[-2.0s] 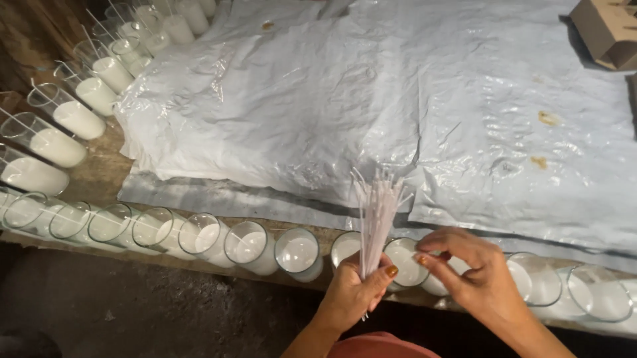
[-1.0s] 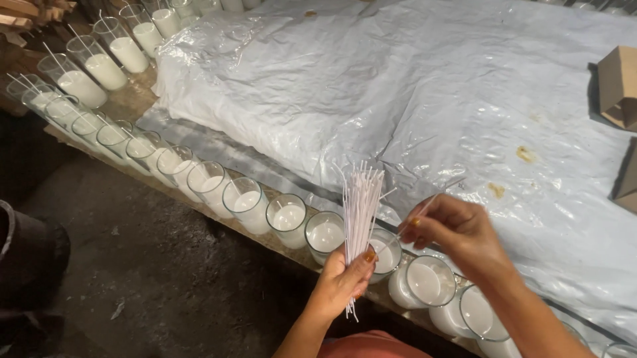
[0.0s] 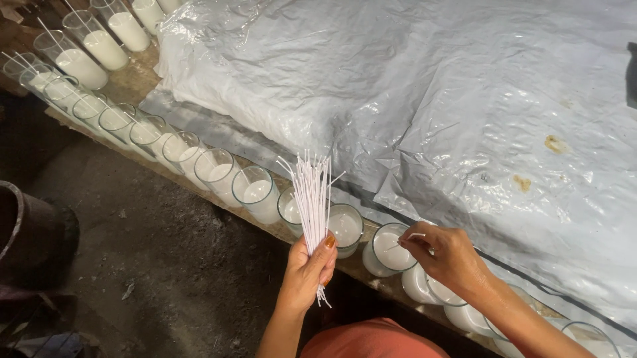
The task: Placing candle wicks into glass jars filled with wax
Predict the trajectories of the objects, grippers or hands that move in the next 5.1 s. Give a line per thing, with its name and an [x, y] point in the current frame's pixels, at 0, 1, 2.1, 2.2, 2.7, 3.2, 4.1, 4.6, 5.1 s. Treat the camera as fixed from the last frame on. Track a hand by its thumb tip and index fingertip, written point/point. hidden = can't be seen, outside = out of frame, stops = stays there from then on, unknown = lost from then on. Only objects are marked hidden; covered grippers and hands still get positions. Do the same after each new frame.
bundle of white wicks: [315, 221] [374, 217] [395, 220] [395, 219] [391, 221] [359, 212] [315, 219] [278, 218] [280, 215]
single white wick: [406, 240] [397, 240] hidden hidden hidden [387, 236] [468, 230] [408, 245] [401, 245]
left hand: [332, 239]/[335, 252] [396, 251]/[392, 236] [397, 239]/[380, 251] [396, 239]/[383, 250] [394, 240]/[381, 253] [380, 237]/[380, 235] [350, 236]/[355, 228] [317, 229]/[324, 223] [319, 226]/[327, 224]
right hand: [404, 244]/[404, 244] [402, 244]/[401, 248] [403, 232]/[409, 241] [401, 231]/[407, 240] [403, 235]/[391, 217] [385, 242]/[392, 240] [449, 236]/[449, 228] [408, 243]/[407, 245] [410, 239]/[395, 240]

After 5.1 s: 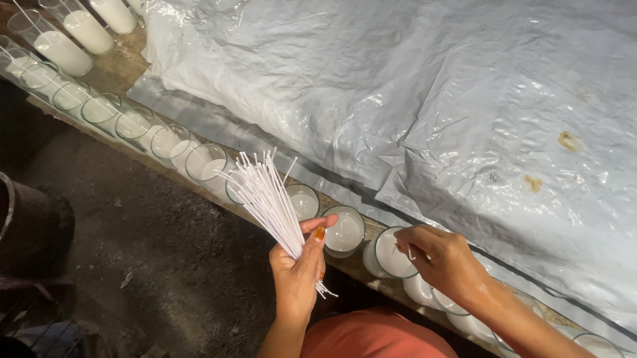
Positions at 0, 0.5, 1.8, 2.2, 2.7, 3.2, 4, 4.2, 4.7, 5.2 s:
bundle of white wicks: [279, 219] [290, 219] [321, 215] [325, 218] [389, 232] [397, 233] [412, 236] stops
left hand: [320, 232]/[329, 228] [329, 232]/[335, 227] [356, 233]/[361, 229] [355, 238]/[364, 233] [401, 252]/[385, 257] [396, 247]/[383, 260] [415, 255]/[400, 259] [413, 255]/[395, 262] [413, 258]/[394, 266] [413, 258]/[400, 265]
right hand: [416, 243]/[400, 244] [411, 246]/[407, 249] [408, 246]/[405, 252] [405, 246]/[403, 252] [411, 247]/[410, 254] [410, 241]/[405, 241] [421, 245]/[396, 241] [415, 245]/[398, 239] [404, 248]/[387, 239] [400, 254]/[384, 232]

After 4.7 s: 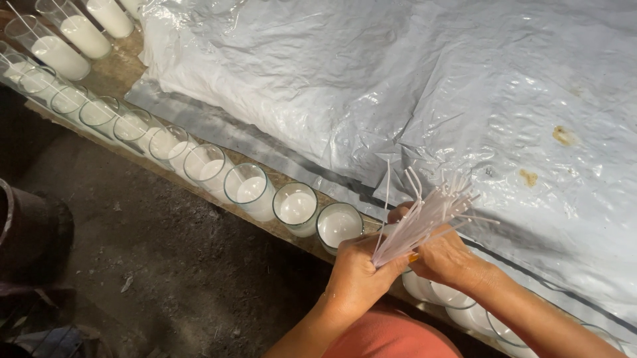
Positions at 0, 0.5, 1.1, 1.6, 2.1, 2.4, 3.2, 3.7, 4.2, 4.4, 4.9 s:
bundle of white wicks: [408, 232] [406, 231] [402, 228] [398, 227] [399, 220] [404, 221] [414, 233] [411, 232] [487, 286] [463, 286] [392, 290]
single white wick: hidden hidden hidden hidden hidden hidden hidden hidden [508, 285] [526, 274] [510, 263]
left hand: [410, 253]/[391, 262] [410, 253]/[397, 261] [405, 250]/[392, 258] [405, 249]/[389, 256] [396, 242]/[388, 246] [391, 237]/[379, 242] [392, 244]/[382, 250] [431, 265]/[426, 271] [518, 313]/[509, 322] [492, 306]/[490, 307] [421, 310]/[423, 313]
right hand: [402, 244]/[385, 236] [398, 251]/[382, 229] [395, 245]/[386, 234] [396, 246]/[396, 242] [411, 252]/[396, 241] [400, 255]/[388, 235] [411, 249]/[404, 232] [466, 258]/[449, 247] [509, 293]/[507, 297] [525, 279]/[524, 282] [503, 273]/[501, 283]

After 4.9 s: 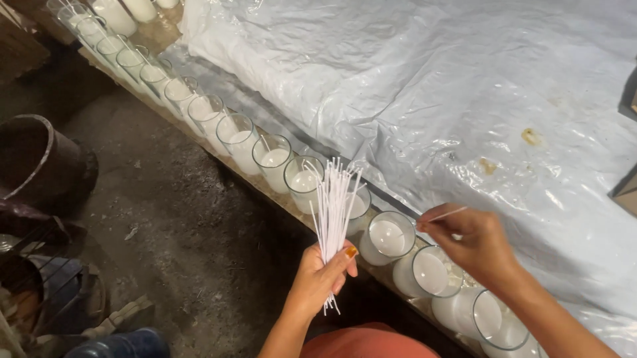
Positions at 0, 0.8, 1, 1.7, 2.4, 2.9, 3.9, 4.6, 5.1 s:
bundle of white wicks: [331, 229] [315, 231] [315, 228] [333, 226] [297, 211] [291, 210] [321, 219] [377, 230] [372, 236]
single white wick: [434, 219] [400, 225] [400, 222] [389, 186] [408, 231] [406, 233] [390, 240] stops
single white wick: hidden hidden hidden hidden hidden hidden hidden [402, 226] [519, 243]
left hand: [351, 248]/[354, 254] [335, 248]/[338, 253] [335, 244]/[338, 250] [363, 258]/[360, 260] [322, 230]/[331, 227] [317, 229]/[328, 228] [345, 242]/[345, 247] [392, 255]/[398, 258] [387, 265]/[393, 269]
right hand: [427, 226]/[424, 236] [399, 229]/[395, 229] [399, 227]/[397, 229] [404, 230]/[390, 222] [406, 232]/[406, 232] [405, 234]/[401, 235] [391, 241]/[393, 245] [395, 232]/[397, 238] [514, 249]/[517, 248]

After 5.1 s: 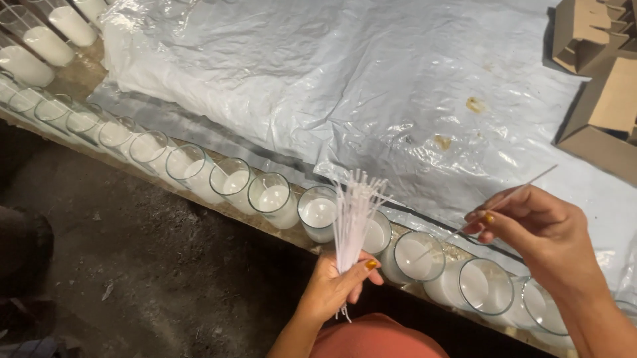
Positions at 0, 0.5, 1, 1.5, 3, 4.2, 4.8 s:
bundle of white wicks: [350, 237] [324, 233] [318, 234] [341, 239] [399, 275] [388, 271] [412, 271]
single white wick: [485, 213] [434, 253] [426, 254] [416, 256] stops
single white wick: hidden hidden hidden hidden [524, 276] [487, 277] [482, 286]
left hand: [371, 262]/[377, 265] [352, 253]/[358, 259] [345, 255]/[352, 261] [362, 261]/[369, 268] [433, 293]/[438, 296] [421, 290]/[426, 292] [444, 295]/[448, 293]
right hand: [481, 219]/[484, 218] [433, 258]/[433, 255] [421, 255]/[425, 255] [419, 267]/[415, 256] [517, 278]/[509, 279] [490, 282]/[485, 286] [472, 285]/[470, 282]

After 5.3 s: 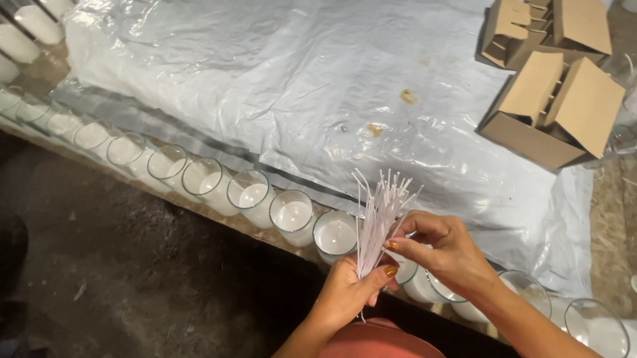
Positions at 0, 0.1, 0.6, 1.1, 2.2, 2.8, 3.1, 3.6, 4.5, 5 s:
bundle of white wicks: [373, 237] [369, 236] [342, 246] [335, 268] [339, 263] [425, 275] [455, 279] [466, 282] [395, 269] [411, 272]
single white wick: [394, 233] [405, 229] [499, 252] [467, 268] [444, 277] hidden hidden hidden [464, 278] [464, 278]
single white wick: hidden hidden hidden hidden hidden hidden [497, 279] [611, 276] [535, 293] [504, 294]
left hand: [394, 266]/[395, 273] [389, 265]/[393, 267] [368, 267]/[379, 276] [368, 284]/[377, 287] [371, 278]/[381, 282] [454, 301]/[463, 302] [486, 306]/[487, 313] [499, 312]/[502, 321] [431, 291]/[437, 294] [447, 298]/[451, 300]
right hand: [388, 242]/[395, 248] [397, 241]/[395, 245] [497, 264]/[489, 258] [468, 276]/[467, 277] [446, 281]/[452, 282] [468, 286]/[453, 271] [502, 281]/[495, 281] [621, 281]/[603, 271] [534, 300]/[530, 297] [500, 300]/[504, 299]

